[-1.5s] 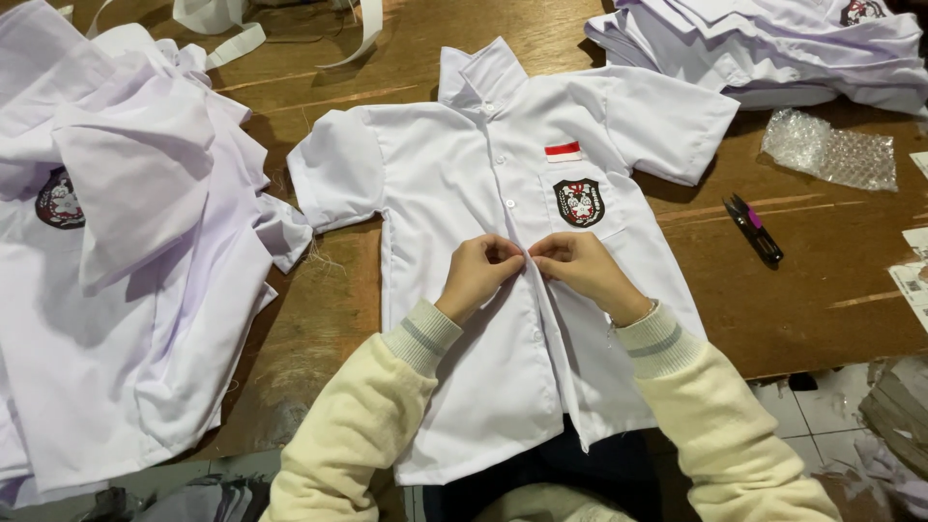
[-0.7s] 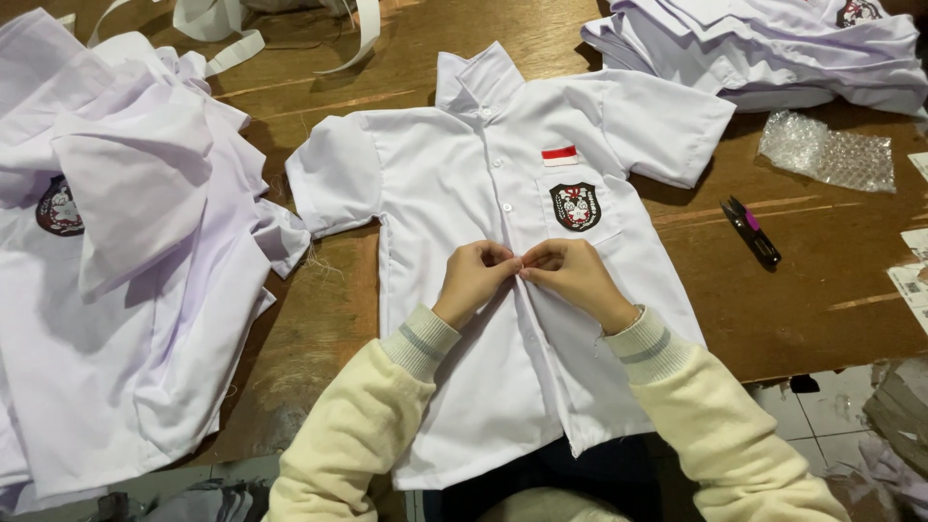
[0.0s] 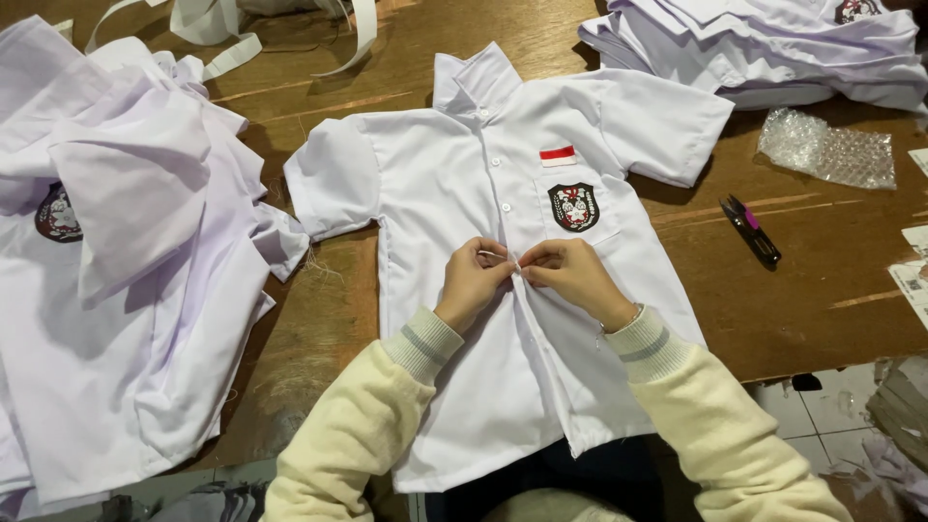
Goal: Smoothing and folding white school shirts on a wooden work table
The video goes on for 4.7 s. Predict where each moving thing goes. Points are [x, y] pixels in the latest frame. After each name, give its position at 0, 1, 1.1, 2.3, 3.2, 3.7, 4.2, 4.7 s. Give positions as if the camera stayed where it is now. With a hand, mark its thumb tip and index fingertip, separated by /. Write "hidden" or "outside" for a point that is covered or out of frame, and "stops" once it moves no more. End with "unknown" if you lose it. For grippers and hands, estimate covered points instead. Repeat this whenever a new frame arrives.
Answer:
left hand: [512, 266]/[503, 255] [510, 268]/[484, 255] [511, 268]/[484, 256] [511, 265]/[483, 258] [508, 261]/[483, 247] [524, 260]/[518, 254] [524, 273]/[512, 260] [523, 274]/[505, 263]

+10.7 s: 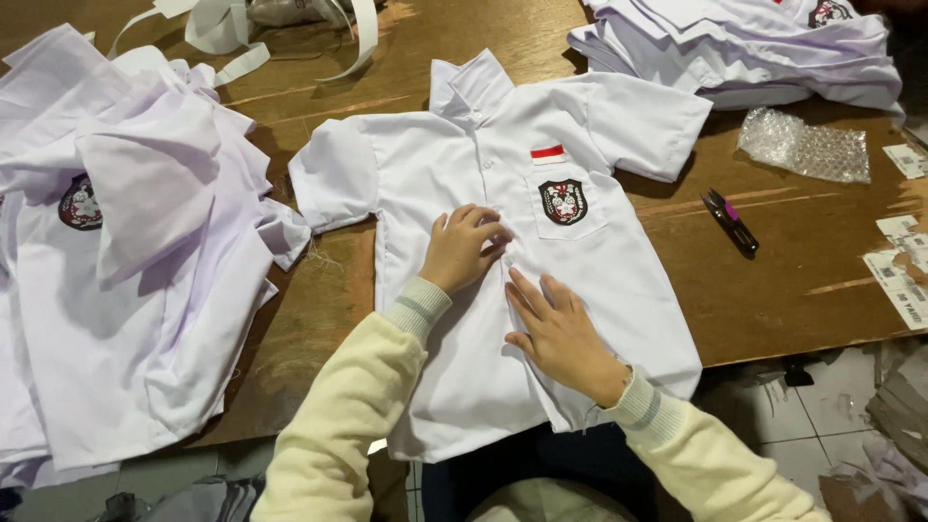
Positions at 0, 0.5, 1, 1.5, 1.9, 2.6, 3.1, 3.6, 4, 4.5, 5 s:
left hand: [500, 249]/[504, 240] [508, 259]/[503, 255] [509, 255]/[506, 253] [503, 245]/[496, 243] [510, 255]/[505, 258] [508, 257]/[506, 257] [508, 257]/[506, 259] [508, 256]/[507, 259] [509, 254]/[505, 259] [507, 258]/[501, 250] [509, 225]/[509, 209]
right hand: [504, 336]/[508, 290] [523, 266]/[521, 258] [519, 254]/[517, 257] [516, 256]/[518, 256] [517, 255]/[518, 258] [519, 255]/[519, 257] [516, 254]/[519, 259] [513, 254]/[516, 259] [517, 255]/[515, 257] [517, 256]/[517, 255] [498, 358]/[515, 296]

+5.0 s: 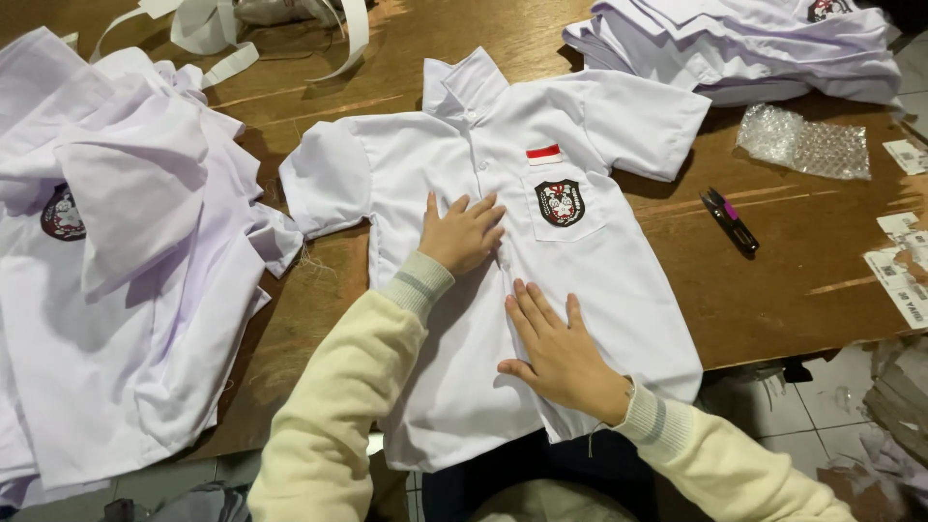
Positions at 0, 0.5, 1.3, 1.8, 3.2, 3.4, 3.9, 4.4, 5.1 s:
left hand: [504, 227]/[504, 211] [507, 198]/[501, 163] [513, 200]/[511, 154] [513, 257]/[530, 238] [529, 344]/[515, 338] [525, 338]/[517, 339] [519, 332]/[518, 334] stops
right hand: [495, 366]/[511, 301] [534, 352]/[531, 364] [504, 306]/[511, 263] [506, 339]/[505, 291] [540, 333]/[538, 330] [545, 327]/[547, 331] [532, 332]/[533, 329] [534, 331]/[531, 327] [539, 331]/[527, 324]

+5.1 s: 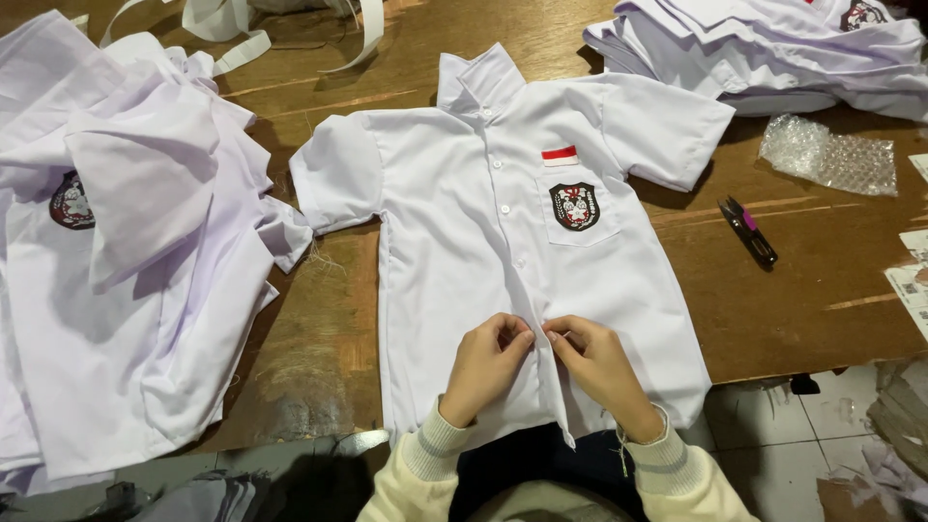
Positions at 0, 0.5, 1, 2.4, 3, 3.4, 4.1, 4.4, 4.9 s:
right hand: [549, 335]/[537, 327] [534, 343]/[536, 332] stops

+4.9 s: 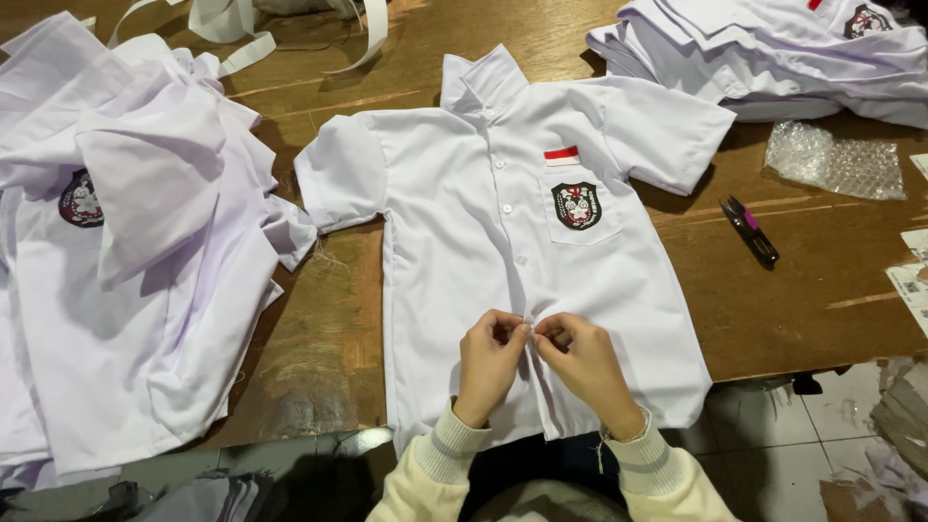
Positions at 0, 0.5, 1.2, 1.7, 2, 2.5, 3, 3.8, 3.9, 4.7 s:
white short-sleeved school shirt: [516, 248] [516, 248] [516, 249] [516, 250] [516, 250] [515, 253] [518, 258] [520, 274] stops
left hand: [526, 328]/[522, 323] [526, 330]/[522, 326] [526, 331]/[523, 328] [526, 330]/[521, 325] [523, 344]/[506, 318] [533, 392]/[522, 360] [403, 313]/[390, 321] [405, 421]/[378, 369] [401, 413]/[385, 361] [391, 279]/[391, 257]
right hand: [537, 338]/[538, 333] [535, 331]/[536, 330] [540, 331]/[537, 333] [541, 329]/[537, 329] [538, 347]/[538, 339] [558, 381]/[543, 341] [662, 276]/[681, 292] [698, 372]/[704, 312] [694, 355]/[699, 303] [454, 177]/[449, 132]

